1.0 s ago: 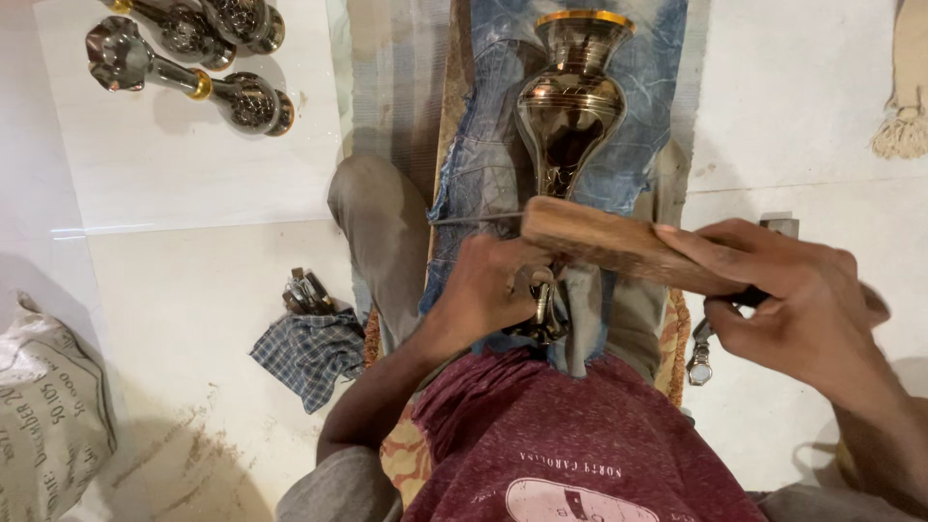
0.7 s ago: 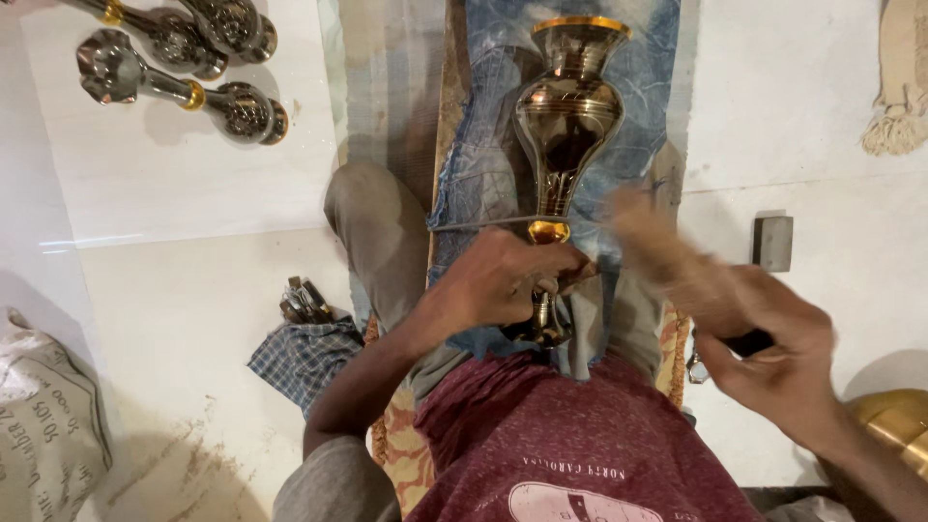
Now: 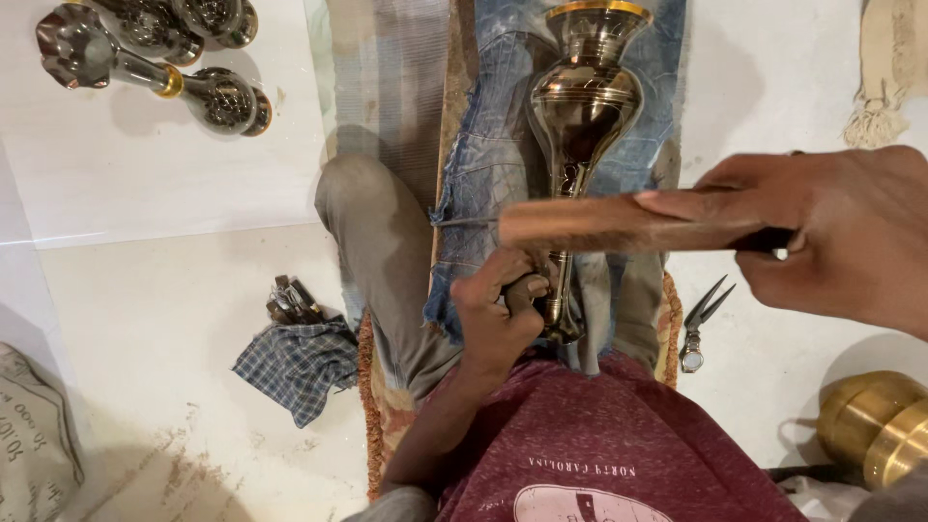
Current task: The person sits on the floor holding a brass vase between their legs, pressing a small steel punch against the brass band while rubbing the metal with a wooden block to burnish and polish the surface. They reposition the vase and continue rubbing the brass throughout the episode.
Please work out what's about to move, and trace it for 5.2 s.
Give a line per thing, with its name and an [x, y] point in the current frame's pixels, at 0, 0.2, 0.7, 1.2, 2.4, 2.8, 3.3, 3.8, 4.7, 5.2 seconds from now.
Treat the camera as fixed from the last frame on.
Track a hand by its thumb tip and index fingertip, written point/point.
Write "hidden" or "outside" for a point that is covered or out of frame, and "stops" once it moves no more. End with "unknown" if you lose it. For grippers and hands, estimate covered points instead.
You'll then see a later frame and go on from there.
wooden block: [645, 222] [623, 215] [625, 198] [676, 205] [724, 234] [643, 217] [678, 192] [693, 238] [671, 227] [685, 234]
small steel punch: [534, 283] [531, 282] [543, 277] [544, 282] [548, 291] [544, 294] [545, 292] [507, 259] [554, 288] [550, 287]
left hand: [525, 272]/[540, 246] [523, 284]/[534, 256] [529, 272]/[546, 243] [525, 286]/[555, 246] [528, 290]/[563, 257] [523, 293]/[544, 254] [522, 294]/[547, 261] [524, 272]/[521, 246] [546, 299]/[565, 262] [537, 275]/[579, 257]
right hand: [731, 246]/[660, 179] [738, 212]/[638, 172] [704, 251]/[638, 173] [716, 268]/[696, 195] [731, 296]/[754, 225] [726, 264]/[661, 225] [719, 270]/[703, 202] [624, 275]/[648, 257] [766, 287]/[702, 224] [778, 286]/[712, 221]

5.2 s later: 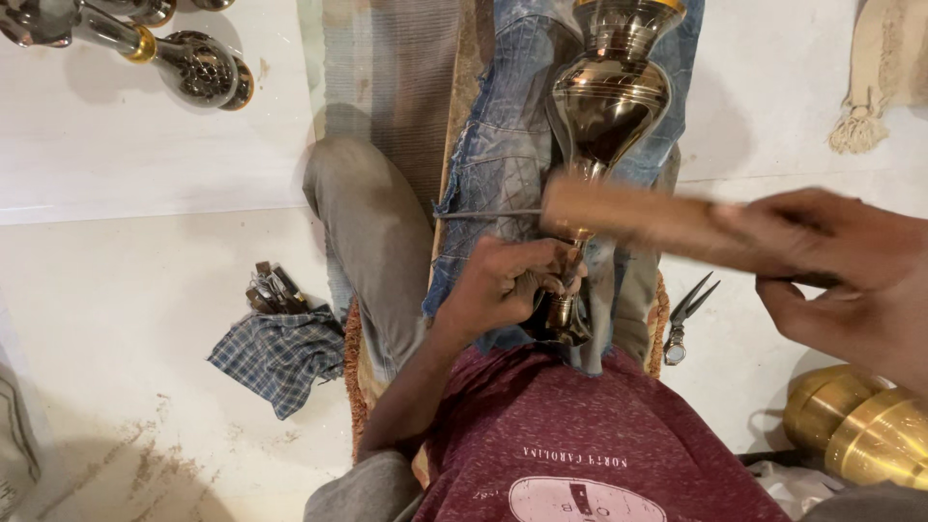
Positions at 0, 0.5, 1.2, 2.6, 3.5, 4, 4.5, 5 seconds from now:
wooden block: [689, 232] [628, 203] [631, 240] [709, 267] [638, 229] [650, 199] [644, 207] [647, 226]
small steel punch: [552, 281] [540, 262] [554, 247] [604, 253] [538, 234] [543, 251] [543, 258] [538, 268]
left hand: [538, 269]/[584, 252] [529, 276]/[547, 246] [543, 242]/[563, 221] [558, 284]/[607, 236] [528, 248]/[554, 222] [528, 254]/[541, 236] [526, 265]/[541, 245] [519, 267]/[541, 237]
right hand: [775, 286]/[719, 220] [739, 207]/[651, 161] [630, 295]/[661, 233] [691, 326]/[724, 267] [647, 293]/[668, 236] [776, 221]/[660, 164] [776, 255]/[660, 202] [712, 280]/[657, 216]

